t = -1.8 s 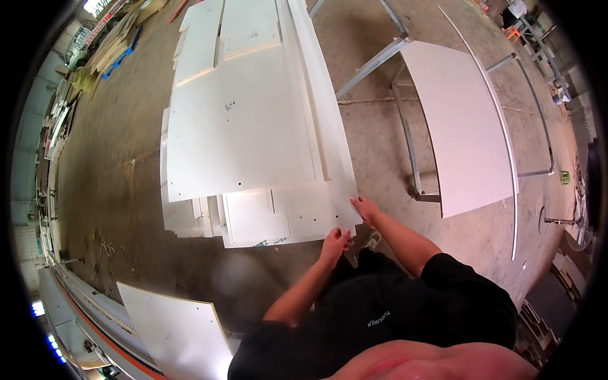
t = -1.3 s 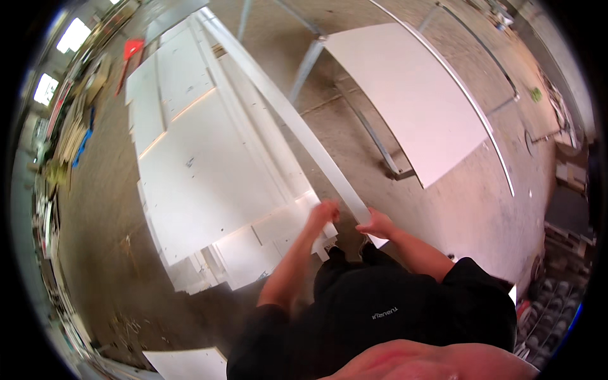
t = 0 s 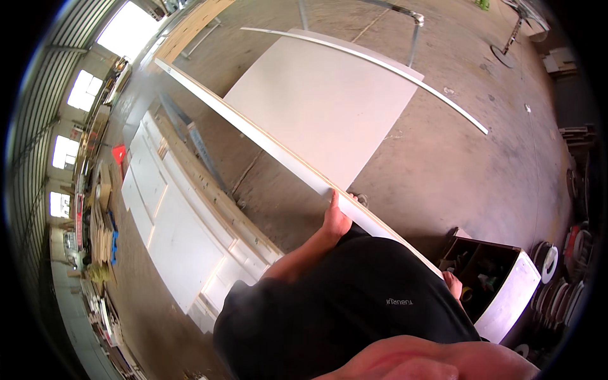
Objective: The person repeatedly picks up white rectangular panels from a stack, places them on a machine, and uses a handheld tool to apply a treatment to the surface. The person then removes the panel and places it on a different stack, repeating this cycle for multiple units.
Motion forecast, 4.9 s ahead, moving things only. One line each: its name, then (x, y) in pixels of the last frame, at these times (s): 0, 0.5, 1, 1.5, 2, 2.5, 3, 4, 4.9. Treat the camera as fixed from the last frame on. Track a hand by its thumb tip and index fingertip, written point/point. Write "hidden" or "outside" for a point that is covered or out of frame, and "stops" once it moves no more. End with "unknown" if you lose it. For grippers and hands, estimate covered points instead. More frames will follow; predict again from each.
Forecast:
long flat white strip: (290, 160) (351, 127) (379, 91) (375, 86) (367, 76) stops
bunch of narrow white strips: (193, 211) (193, 211) (193, 211) (193, 211) (193, 211) (193, 211) (233, 207) (257, 190) (349, 126)
left hand: (333, 191)/(347, 190) (378, 149)/(385, 155) (395, 119)/(387, 121) (378, 199)/(374, 203) (279, 242)/(276, 243) (229, 247)/(218, 254) (264, 221)/(251, 230) (250, 186)/(263, 180) (374, 135)/(383, 139)
right hand: (438, 284)/(444, 276) (460, 258)/(467, 253) (467, 173)/(470, 166) (455, 153)/(456, 144) (410, 203)/(410, 204) (382, 222)/(385, 220) (290, 238)/(296, 237) (386, 253)/(397, 240) (466, 216)/(468, 206)

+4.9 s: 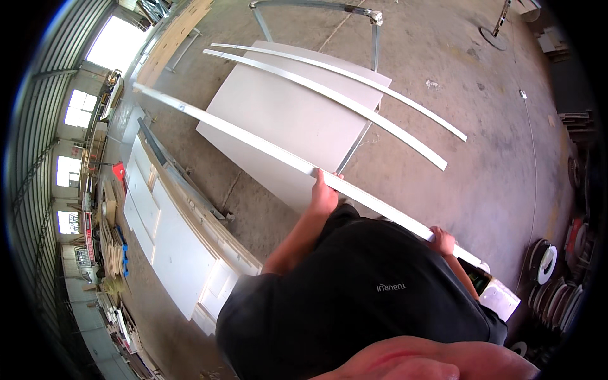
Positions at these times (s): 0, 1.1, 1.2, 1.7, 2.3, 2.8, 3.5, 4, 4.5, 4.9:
bunch of narrow white strips: (295, 161) (345, 77) (347, 75) (343, 74) (266, 24) stops
small white drilled panel: (145, 204) (145, 204) (145, 204) (145, 204) (145, 204) (145, 204) (145, 204) (145, 204) (145, 204) (153, 220)
left hand: (318, 171)/(331, 170) (354, 85)/(357, 90) (359, 92)/(360, 96) (360, 168)/(356, 173) (368, 189)/(367, 192) (357, 272)/(359, 271) (310, 298)/(311, 298) (234, 278)/(236, 278) (217, 265)/(213, 267) (217, 269)/(214, 267)
right hand: (429, 241)/(432, 230) (432, 128)/(434, 120) (429, 124)/(430, 115) (415, 118)/(415, 106) (401, 124)/(401, 116) (369, 191)/(369, 186) (300, 217)/(302, 215) (220, 231)/(225, 224) (178, 226)/(178, 222) (165, 215)/(161, 213)

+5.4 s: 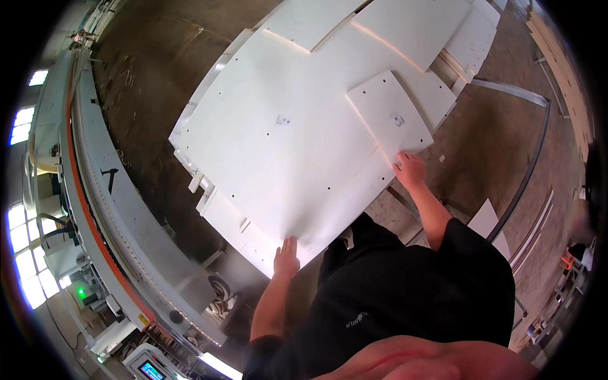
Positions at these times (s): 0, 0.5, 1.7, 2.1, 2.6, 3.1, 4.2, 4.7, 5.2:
small white drilled panel: (389, 116) (377, 155) (207, 364) (190, 352) (177, 340) (169, 334) (151, 331) hidden hidden
left hand: (293, 257)/(294, 239) (311, 249)/(302, 237) (244, 339)/(247, 342) (220, 343)/(222, 342) (193, 333)/(195, 329) (183, 326)/(183, 321) (241, 311)/(244, 307) (277, 291)/(279, 286) (325, 218)/(324, 210)
right hand: (399, 162)/(403, 150) (396, 183)/(400, 178) (203, 347)/(191, 344) (186, 306)/(182, 301) (214, 300)/(214, 291) (232, 306)/(236, 300) (319, 316)/(323, 313) (345, 295)/(347, 290) (387, 263)/(387, 261)

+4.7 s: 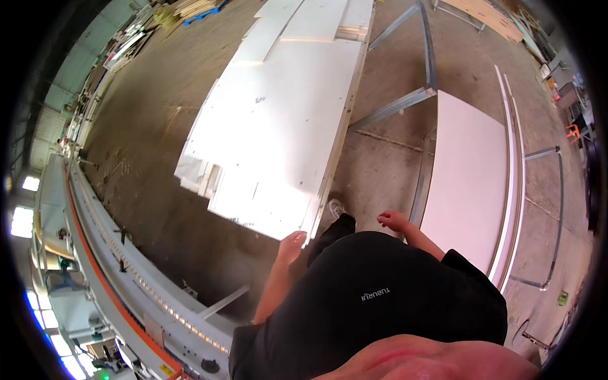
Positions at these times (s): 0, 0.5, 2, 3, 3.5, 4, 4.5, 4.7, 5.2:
long white rectangular panel: (315, 19) (315, 19) (319, 13) (322, 54) (322, 109) (309, 229) (257, 328) (245, 357) (235, 374)
left hand: (304, 235)/(306, 234) (317, 146)/(315, 145) (326, 139)/(313, 136) (337, 128)/(333, 128) (320, 128)/(324, 134) (313, 257)/(314, 251) (298, 341)/(293, 332) (286, 363)/(284, 357) outside/(274, 377)
right hand: (379, 219)/(379, 220) (390, 157)/(391, 161) (344, 40)/(348, 43) (374, 96)/(376, 95) (411, 182)/(404, 168) (408, 214)/(413, 199) (334, 230)/(335, 235) (297, 273)/(301, 275) (256, 306)/(262, 305)

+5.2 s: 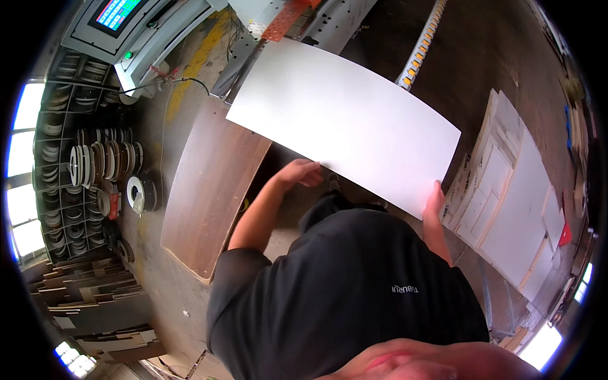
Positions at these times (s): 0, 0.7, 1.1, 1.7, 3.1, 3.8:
long white rectangular panel: (347, 119) (333, 108) (342, 112) (418, 159) (391, 173) (361, 136)
metal air gun with hose: (163, 80) (173, 82) (135, 117) (313, 166) (252, 193) (291, 167)
left hand: (314, 162)/(316, 166) (166, 86)/(165, 94) (150, 113)/(147, 116) (302, 168)/(296, 169) (256, 186)/(257, 193) (300, 169)/(296, 161)
right hand: (438, 181)/(429, 181) (436, 192)/(432, 194) (434, 194)/(429, 197) (437, 194)/(424, 195) (434, 190)/(424, 196) (414, 196)/(409, 201)

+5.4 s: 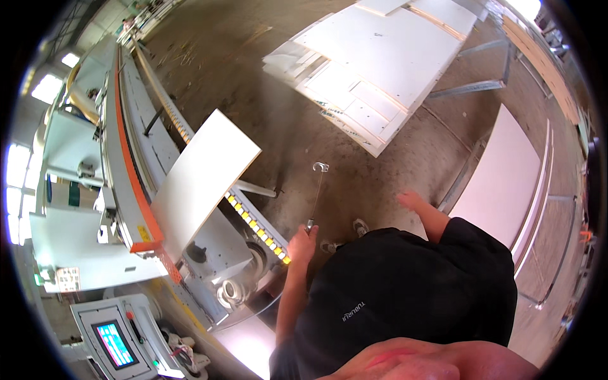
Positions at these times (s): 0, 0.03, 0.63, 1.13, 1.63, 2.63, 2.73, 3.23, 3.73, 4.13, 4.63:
metal air gun with hose: (311, 224) (313, 224) (346, 228) (256, 291) (178, 358) (178, 343) hidden hidden hidden hidden hidden
left hand: (315, 228)/(306, 233) (319, 226)/(309, 231) (349, 232)/(338, 235) (263, 293)/(251, 292) (188, 356)/(186, 358) (202, 276)/(202, 275) (220, 236)/(218, 234) (304, 159)/(303, 157) (317, 84)/(320, 85) (358, 28)/(361, 27) (370, 20)/(373, 16)
right hand: (394, 197)/(396, 200) (402, 200)/(402, 203) (412, 158)/(406, 165) (358, 171)/(365, 182) (336, 198)/(343, 199) (361, 197)/(367, 199) (367, 191)/(374, 193) (374, 125)/(377, 130) (377, 82)/(389, 81) stops

